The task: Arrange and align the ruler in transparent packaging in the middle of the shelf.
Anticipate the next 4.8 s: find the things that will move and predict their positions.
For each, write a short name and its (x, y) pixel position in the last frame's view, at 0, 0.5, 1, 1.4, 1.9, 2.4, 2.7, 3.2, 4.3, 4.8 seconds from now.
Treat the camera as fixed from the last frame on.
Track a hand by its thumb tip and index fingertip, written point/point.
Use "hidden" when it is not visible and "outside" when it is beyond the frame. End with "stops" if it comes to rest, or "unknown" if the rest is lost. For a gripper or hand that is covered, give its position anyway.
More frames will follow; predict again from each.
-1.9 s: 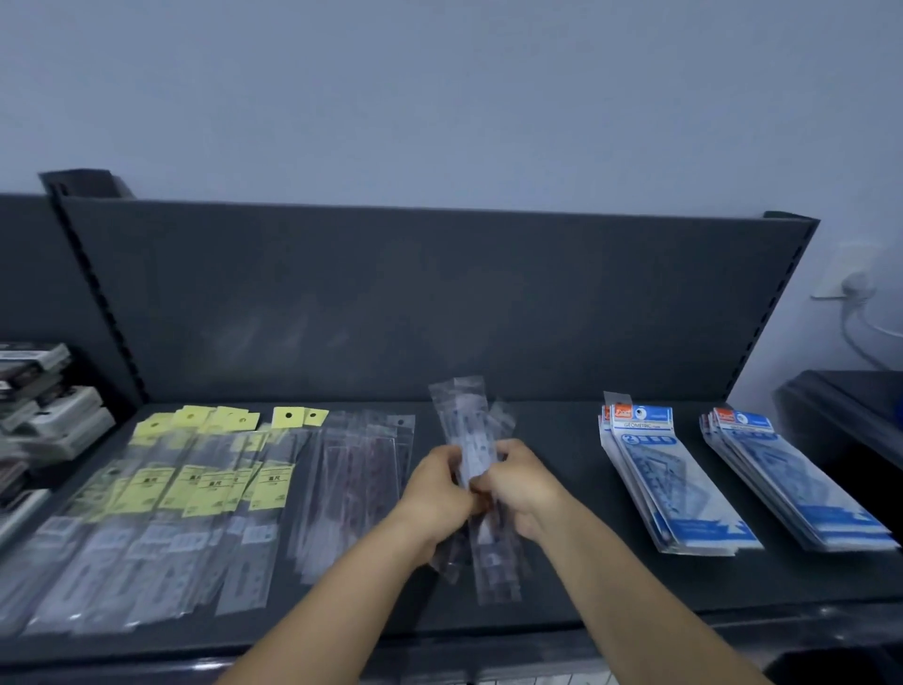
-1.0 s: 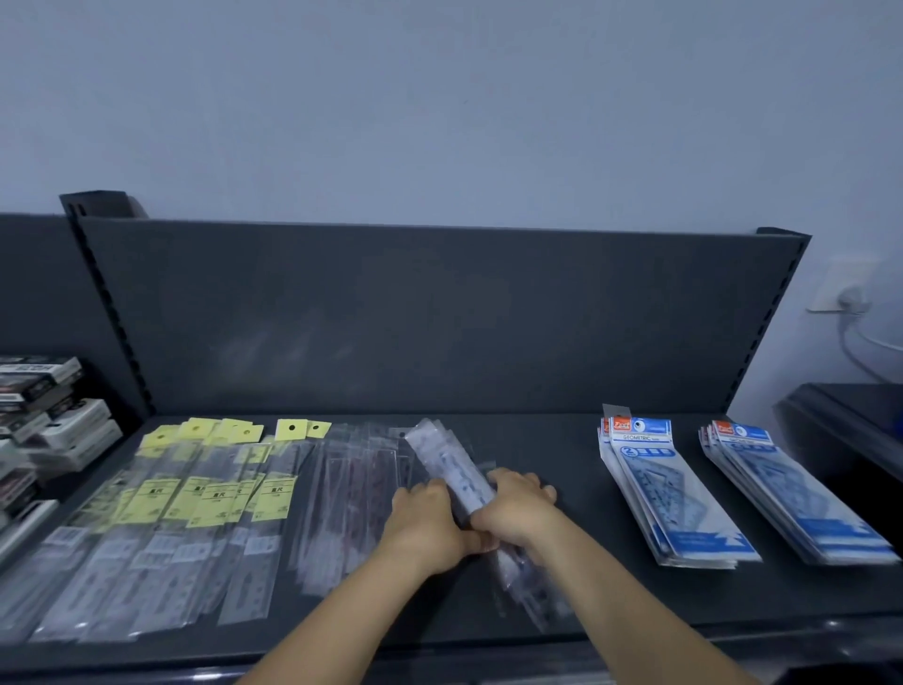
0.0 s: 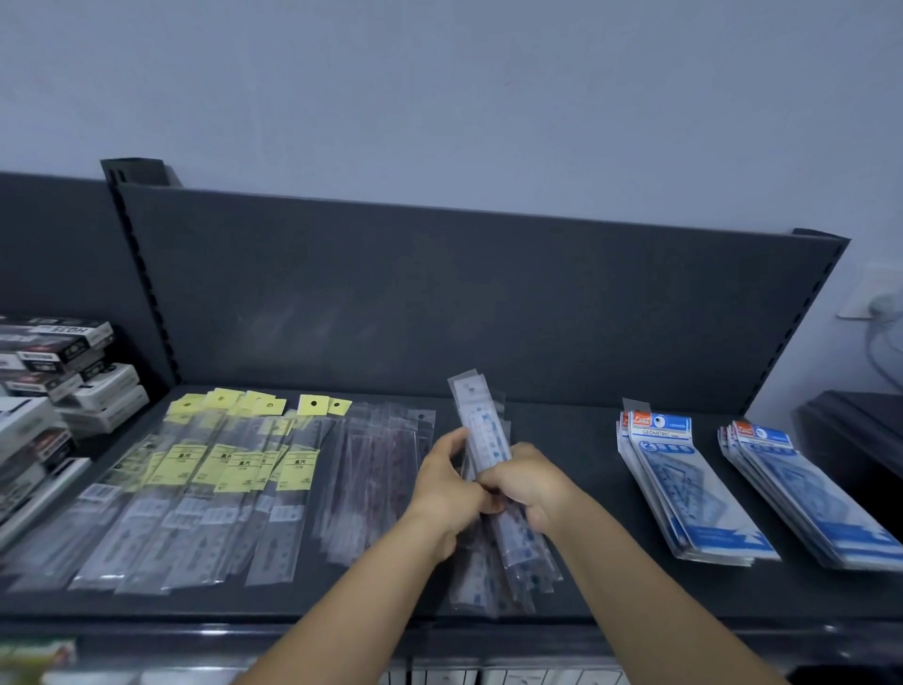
bundle of blue-printed rulers in clear sleeves: (499, 487) (505, 431) (482, 474) (513, 485) (518, 490) (522, 482) (520, 478) (500, 468) (506, 479) (512, 481)
left hand: (497, 510)/(475, 427) (500, 449)/(465, 388) (474, 489)/(472, 431) (478, 489)/(474, 453) (487, 491)/(490, 459) (488, 478)/(499, 434) (485, 476)/(489, 445) (483, 464)/(493, 429) (518, 492)/(509, 470) (519, 499)/(516, 483)
right hand: (472, 490)/(475, 464) (485, 441)/(506, 373) (511, 493)/(478, 404) (561, 510)/(545, 449) (560, 504)/(581, 431) (579, 506)/(593, 439) (564, 499)/(568, 427) (519, 467)/(511, 452) (512, 488)/(507, 472) (537, 497)/(516, 468)

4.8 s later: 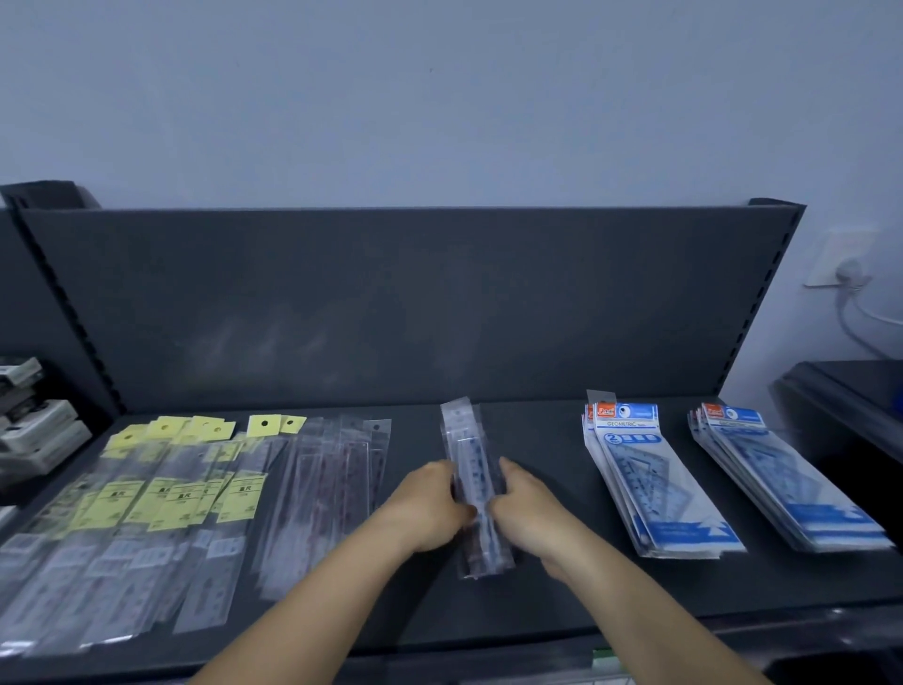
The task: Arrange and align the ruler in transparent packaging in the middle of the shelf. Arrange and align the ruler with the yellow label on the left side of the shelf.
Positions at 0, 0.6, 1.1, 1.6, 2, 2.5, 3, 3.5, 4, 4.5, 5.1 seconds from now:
bundle of red-printed rulers in clear sleeves: (322, 499) (322, 499) (322, 499) (322, 499) (308, 501) (297, 491) (327, 427) (338, 434) (347, 440) (378, 505) (386, 502)
left hand: (477, 508)/(476, 491) (474, 505)/(479, 495) (468, 498)/(469, 473) (279, 476)/(278, 460) (293, 509)/(303, 476) (302, 499)/(259, 405) (302, 452)/(257, 379) (318, 474)/(295, 406) (325, 461)/(342, 419) (367, 489)/(361, 515) (138, 471)/(140, 441)
right hand: (494, 504)/(475, 474) (502, 498)/(491, 463) (485, 498)/(479, 467) (340, 499)/(375, 449) (290, 531)/(309, 477) (305, 498)/(348, 455) (339, 470)/(336, 423) (319, 488)/(332, 415) (340, 479)/(356, 412) (377, 504)/(395, 487) (228, 493)/(267, 436)

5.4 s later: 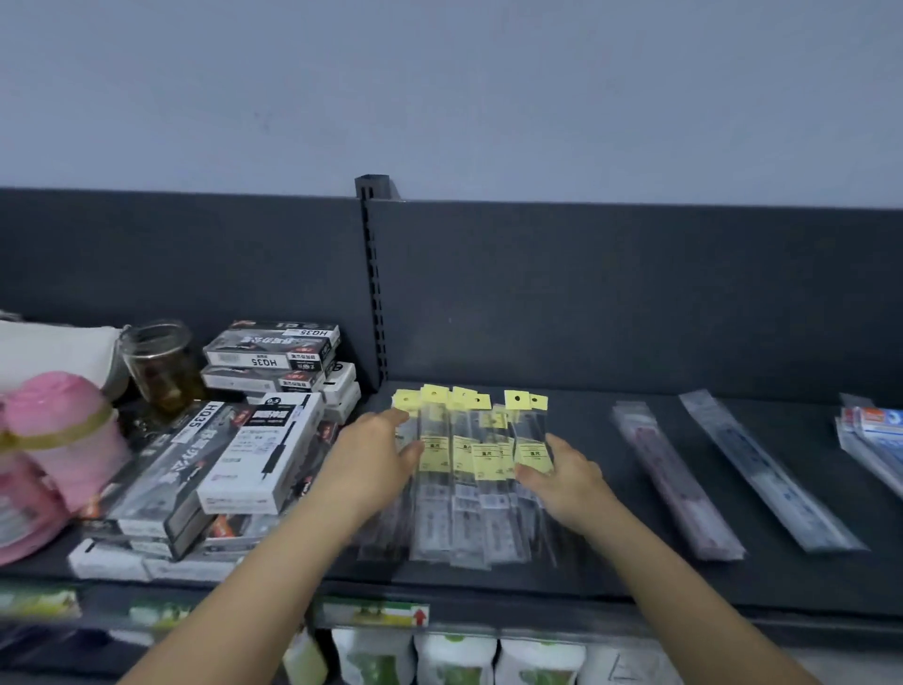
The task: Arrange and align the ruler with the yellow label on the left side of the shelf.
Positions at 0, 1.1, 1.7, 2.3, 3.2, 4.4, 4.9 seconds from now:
bundle of yellow-label rulers: (501, 477) (487, 478) (487, 480) (474, 477) (473, 479) (497, 481) (465, 481)
bundle of yellow-label rulers: (423, 477) (405, 469) (412, 470) (409, 473) (408, 474) (417, 474) (406, 477)
left hand: (419, 439)/(405, 407) (437, 486)/(426, 432) (446, 487)/(439, 447) (444, 491)/(439, 453) (444, 493)/(440, 453) (436, 487)/(426, 444) (438, 494)/(428, 448)
right hand: (514, 458)/(548, 428) (485, 481)/(528, 439) (462, 487)/(507, 454) (436, 481)/(503, 463) (457, 479)/(499, 460) (490, 483)/(493, 472) (445, 483)/(459, 459)

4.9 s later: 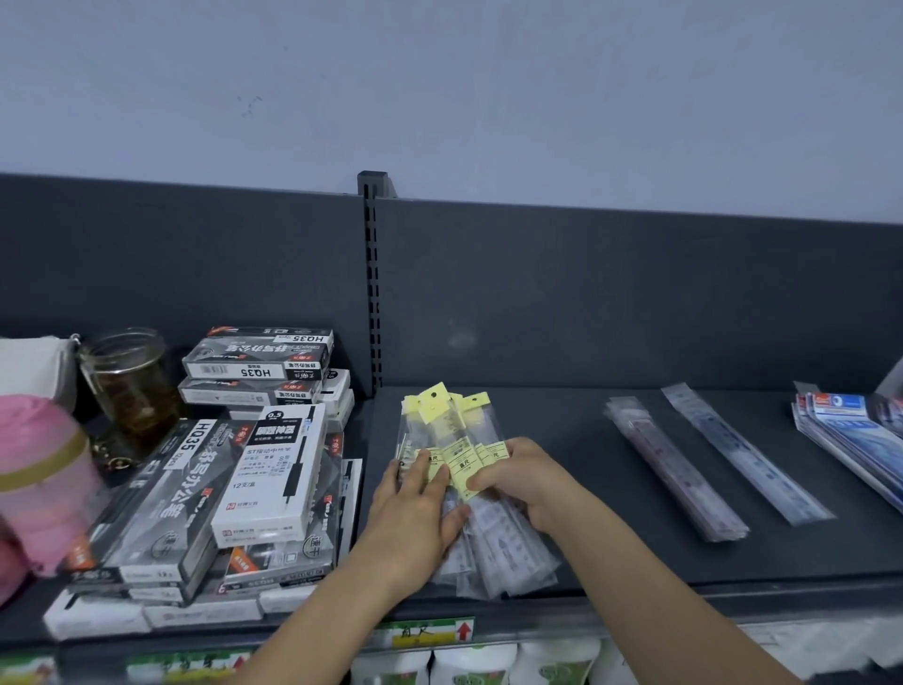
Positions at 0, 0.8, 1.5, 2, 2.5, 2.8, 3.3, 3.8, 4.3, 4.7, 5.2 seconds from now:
bundle of yellow-label rulers: (483, 486) (478, 486) (492, 486) (529, 474) (519, 459) (547, 437) (551, 391) (513, 468) (478, 468) (468, 470) (492, 465)
bundle of yellow-label rulers: (429, 487) (427, 489) (430, 492) (437, 485) (441, 485) (448, 484) (437, 482) (442, 485) (423, 485) stops
left hand: (465, 501)/(443, 455) (469, 502)/(445, 455) (465, 501)/(455, 456) (477, 500)/(460, 462) (453, 499)/(462, 465) (461, 486)/(463, 455) (528, 381)/(533, 348) (461, 479)/(439, 438) (451, 477)/(443, 438) (443, 476)/(430, 434) (442, 479)/(444, 434)
right hand: (468, 490)/(476, 464) (464, 491)/(458, 472) (481, 484)/(480, 467) (512, 473)/(512, 453) (503, 456)/(499, 438) (534, 435)/(530, 410) (536, 423)/(536, 384) (504, 467)/(501, 465) (463, 461)/(463, 458) (454, 469)/(448, 461) (478, 455)/(479, 455)

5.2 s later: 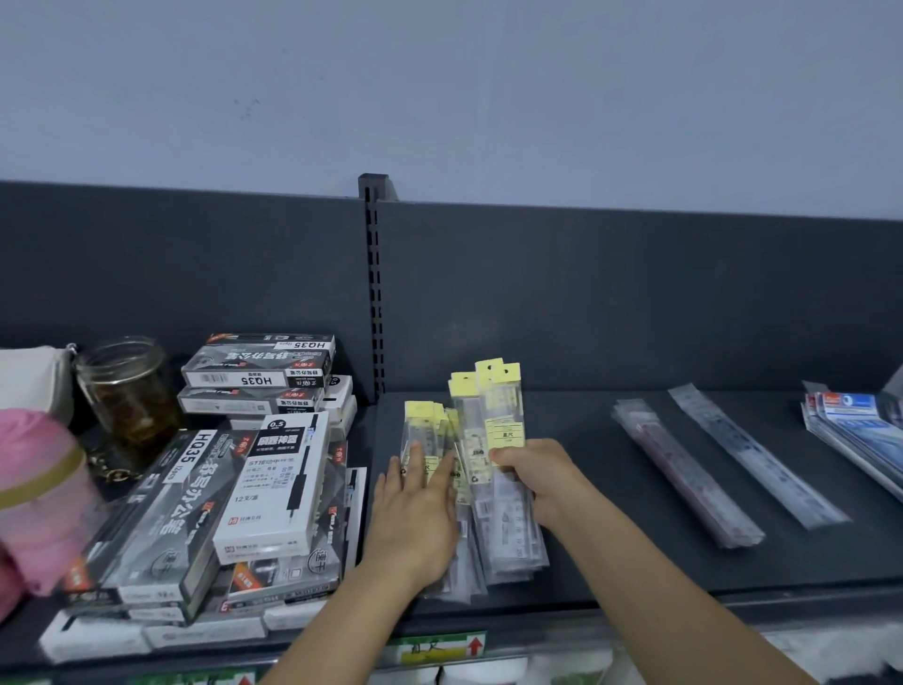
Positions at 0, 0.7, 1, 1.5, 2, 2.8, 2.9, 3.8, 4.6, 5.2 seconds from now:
bundle of yellow-label rulers: (499, 472) (574, 378) (574, 394) (601, 406) (599, 403) (588, 410) (580, 403) (579, 482) stops
left hand: (449, 487)/(450, 440) (527, 408)/(502, 354) (553, 403)/(524, 333) (550, 410)/(564, 375) (560, 406)/(569, 367) (564, 431)/(582, 376) (567, 422)/(579, 370) (447, 479)/(411, 444) (433, 473)/(414, 474) (452, 477)/(421, 438)
right hand: (486, 462)/(486, 461) (557, 402)/(548, 380) (555, 425)/(550, 388) (571, 442)/(584, 409) (564, 432)/(595, 376) (552, 439)/(579, 381) (563, 434)/(593, 365) (588, 484)/(575, 465) (486, 475)/(494, 436) (471, 497)/(466, 449)

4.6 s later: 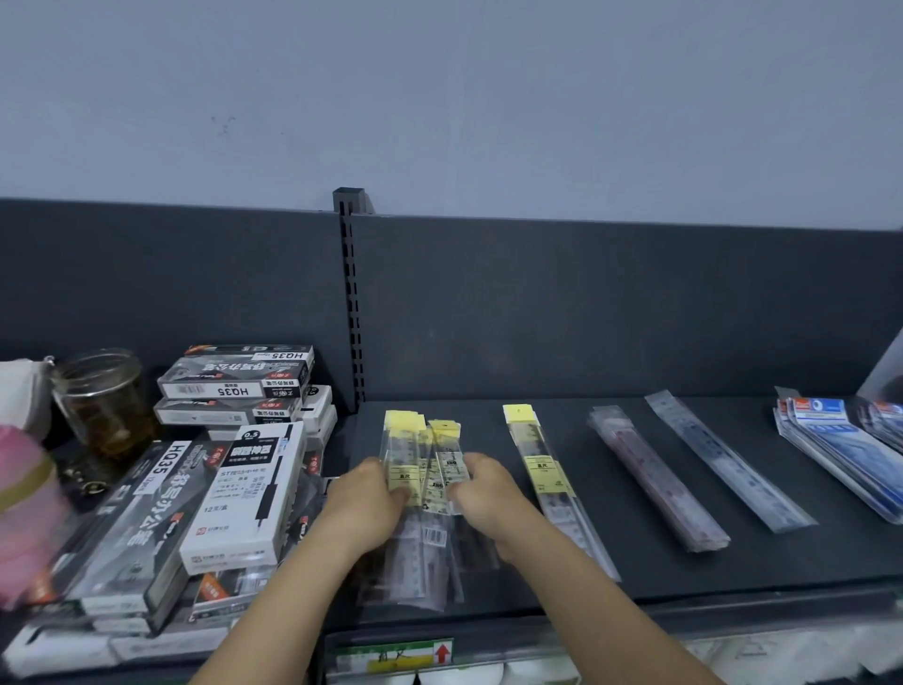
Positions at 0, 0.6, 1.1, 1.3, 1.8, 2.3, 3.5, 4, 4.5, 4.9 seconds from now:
bundle of yellow-label rulers: (416, 506) (419, 498) (452, 421) (459, 383) (410, 386) (347, 392) (430, 421) (448, 392) (424, 398) (425, 401)
left hand: (407, 481)/(389, 482) (426, 485)/(397, 446) (466, 438)/(455, 380) (444, 416)/(444, 348) (408, 428)/(407, 399) (357, 390)/(358, 358) (416, 415)/(414, 377) (426, 423)/(423, 364) (416, 441)/(390, 381) (415, 427)/(400, 368)
right hand: (458, 482)/(469, 444) (444, 504)/(441, 457) (447, 432)/(443, 411) (449, 402)/(440, 378) (434, 399)/(422, 384) (430, 483)/(457, 456) (443, 444)/(438, 410) (449, 440)/(449, 381) (423, 454)/(420, 398) (421, 455)/(414, 401)

